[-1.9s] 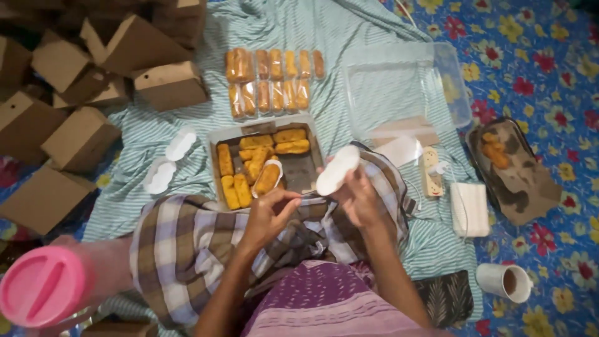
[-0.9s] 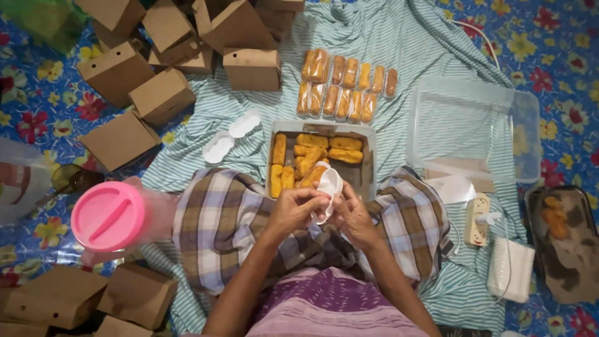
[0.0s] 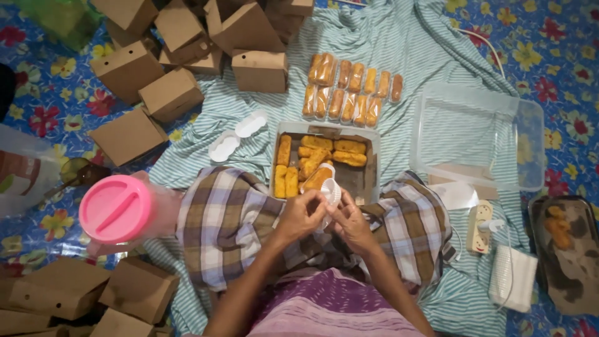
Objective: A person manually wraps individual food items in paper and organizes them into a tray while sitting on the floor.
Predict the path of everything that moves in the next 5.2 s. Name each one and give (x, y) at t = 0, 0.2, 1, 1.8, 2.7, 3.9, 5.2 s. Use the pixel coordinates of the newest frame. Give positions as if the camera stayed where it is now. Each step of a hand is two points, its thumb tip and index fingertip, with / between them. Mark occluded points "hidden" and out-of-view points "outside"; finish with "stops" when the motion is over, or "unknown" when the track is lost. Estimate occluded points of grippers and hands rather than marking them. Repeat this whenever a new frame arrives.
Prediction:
stack of white paper liners: (330, 198) (331, 201) (337, 206) (341, 207) (336, 204) (336, 207) (337, 211)
white oval paper liner: hidden hidden (224, 151) (186, 167) stops
left hand: (326, 205)/(326, 204) (323, 201)/(323, 200) (230, 161)/(232, 162) (313, 199)/(315, 200) (337, 218)/(337, 213) (331, 214)/(329, 212) (322, 208)/(318, 206)
right hand: (331, 207)/(332, 187) (332, 205)/(333, 186) (343, 207)/(341, 190) (346, 208)/(343, 192) (340, 208)/(337, 191) (335, 212)/(338, 192) (341, 213)/(341, 196)

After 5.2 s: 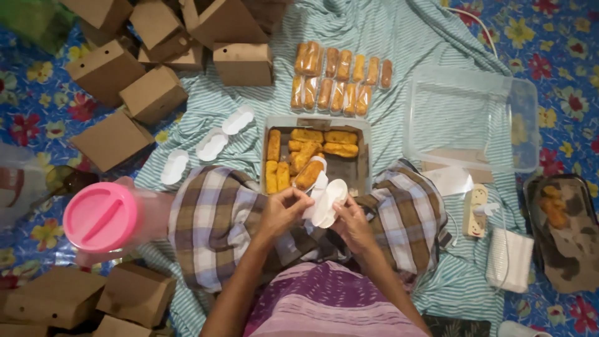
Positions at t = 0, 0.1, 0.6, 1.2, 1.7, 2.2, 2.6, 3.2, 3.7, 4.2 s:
white oval paper liner: (315, 195) (307, 189) (180, 122) (186, 135) stops
white oval paper liner: hidden hidden hidden hidden hidden hidden (295, 176) (312, 182) (320, 189) (304, 186)
left hand: (312, 201)/(308, 199) (305, 196)/(302, 194) (193, 135)/(189, 134) (325, 201)/(322, 192) (329, 207)/(328, 205) (326, 206)/(319, 204) (295, 186)/(286, 186) (321, 203)/(307, 200) (327, 210)/(313, 208) (301, 188)/(298, 185)
right hand: (333, 205)/(333, 188) (334, 204)/(332, 187) (335, 200)/(333, 185) (334, 197)/(337, 180) (330, 203)/(334, 183) (328, 202)/(330, 184) (329, 200)/(329, 184) (323, 193)/(322, 181) (330, 197)/(328, 185) (332, 197)/(329, 186)

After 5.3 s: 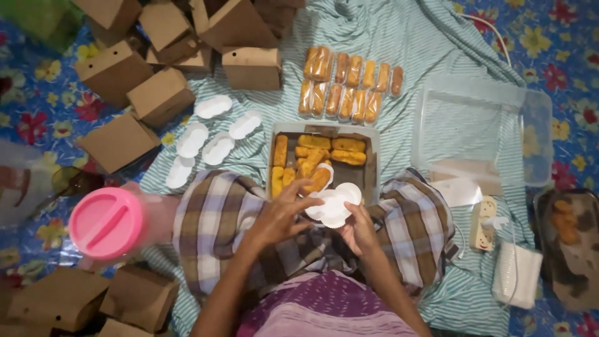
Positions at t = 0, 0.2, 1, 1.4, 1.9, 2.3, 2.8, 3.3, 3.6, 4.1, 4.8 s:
stack of white paper liners: (343, 203) (346, 205) (353, 214) (347, 208) (340, 197) (332, 202) (330, 200) (332, 205) (328, 209) (328, 210) (333, 215)
white oval paper liner: (325, 206) (328, 206) (245, 103) (246, 93) stops
left hand: (310, 225)/(323, 203) (317, 219)/(318, 215) (236, 118)/(236, 117) (288, 156)/(287, 150) (345, 218)/(343, 211) (335, 215)/(336, 209) (330, 215)/(328, 213) (326, 220)/(324, 214) (322, 219)/(317, 200) (323, 218)/(320, 202) (321, 212)/(317, 209)
right hand: (345, 202)/(341, 191) (349, 206)/(345, 195) (356, 212)/(350, 201) (350, 203)/(348, 192) (357, 197)/(339, 184) (362, 196)/(333, 180) (338, 206)/(335, 187) (333, 210)/(333, 194) (332, 212)/(333, 194) (331, 211)/(332, 194) (336, 209)/(337, 196)

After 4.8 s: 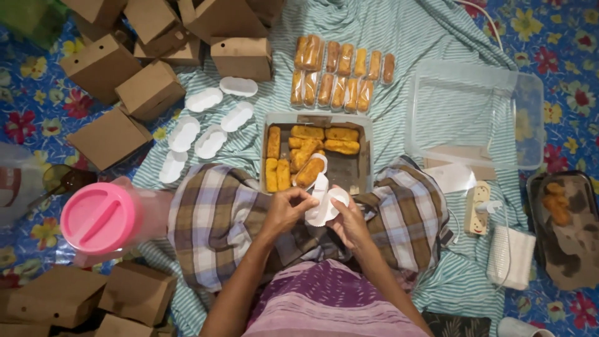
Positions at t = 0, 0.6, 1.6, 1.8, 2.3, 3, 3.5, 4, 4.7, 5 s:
stack of white paper liners: (330, 205) (337, 223) (334, 227) (333, 227) (334, 228) (338, 228) (335, 229) (335, 229) (337, 201) (334, 197)
white oval paper liner: (318, 195) (314, 197) (320, 199) (317, 198) (314, 195) (225, 137) (227, 146) stops
white oval paper liner: hidden hidden hidden hidden (323, 203) (318, 206) (316, 204) (252, 170) (185, 158) (185, 158)
left hand: (318, 202)/(314, 199) (317, 204)/(308, 204) (323, 217)/(308, 213) (324, 218)/(309, 214) (319, 217)/(306, 214) (242, 150)/(230, 146) (305, 204)/(299, 186) (237, 173)/(237, 166) (305, 207)/(299, 200) (331, 214)/(329, 209)
right hand: (333, 199)/(334, 186) (338, 200)/(339, 189) (322, 202)/(329, 186) (322, 202)/(328, 188) (325, 205)/(328, 192) (330, 204)/(332, 192) (329, 203)/(330, 190) (331, 202)/(328, 192) (357, 174)/(343, 171) (361, 174)/(345, 170)

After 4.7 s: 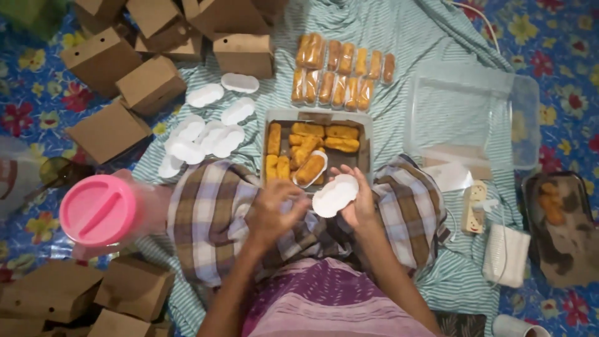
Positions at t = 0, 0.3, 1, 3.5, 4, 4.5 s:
stack of white paper liners: (335, 196) (332, 191) (317, 194) (264, 96) stops
left hand: (305, 199)/(299, 192) (330, 208)/(328, 202) (317, 198)/(315, 194) (229, 175)/(228, 172) (229, 173)/(228, 171) (225, 171)/(224, 169)
right hand: (356, 169)/(342, 166) (360, 168)/(344, 165) (338, 191)/(333, 181) unknown

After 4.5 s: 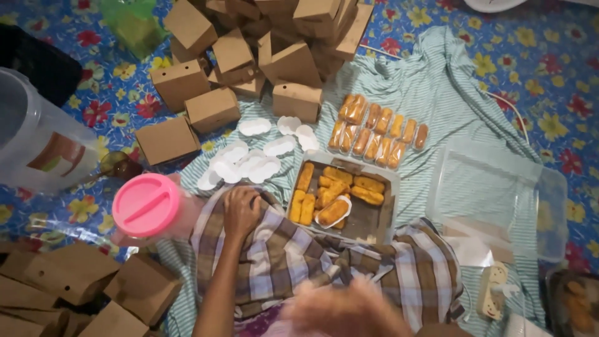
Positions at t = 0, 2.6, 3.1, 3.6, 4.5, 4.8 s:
right hand: (358, 293)/(315, 290) (391, 287)/(392, 272) (393, 286)/(394, 272) (425, 281)/(445, 269) (429, 265)/(451, 256) (416, 249)/(432, 241)

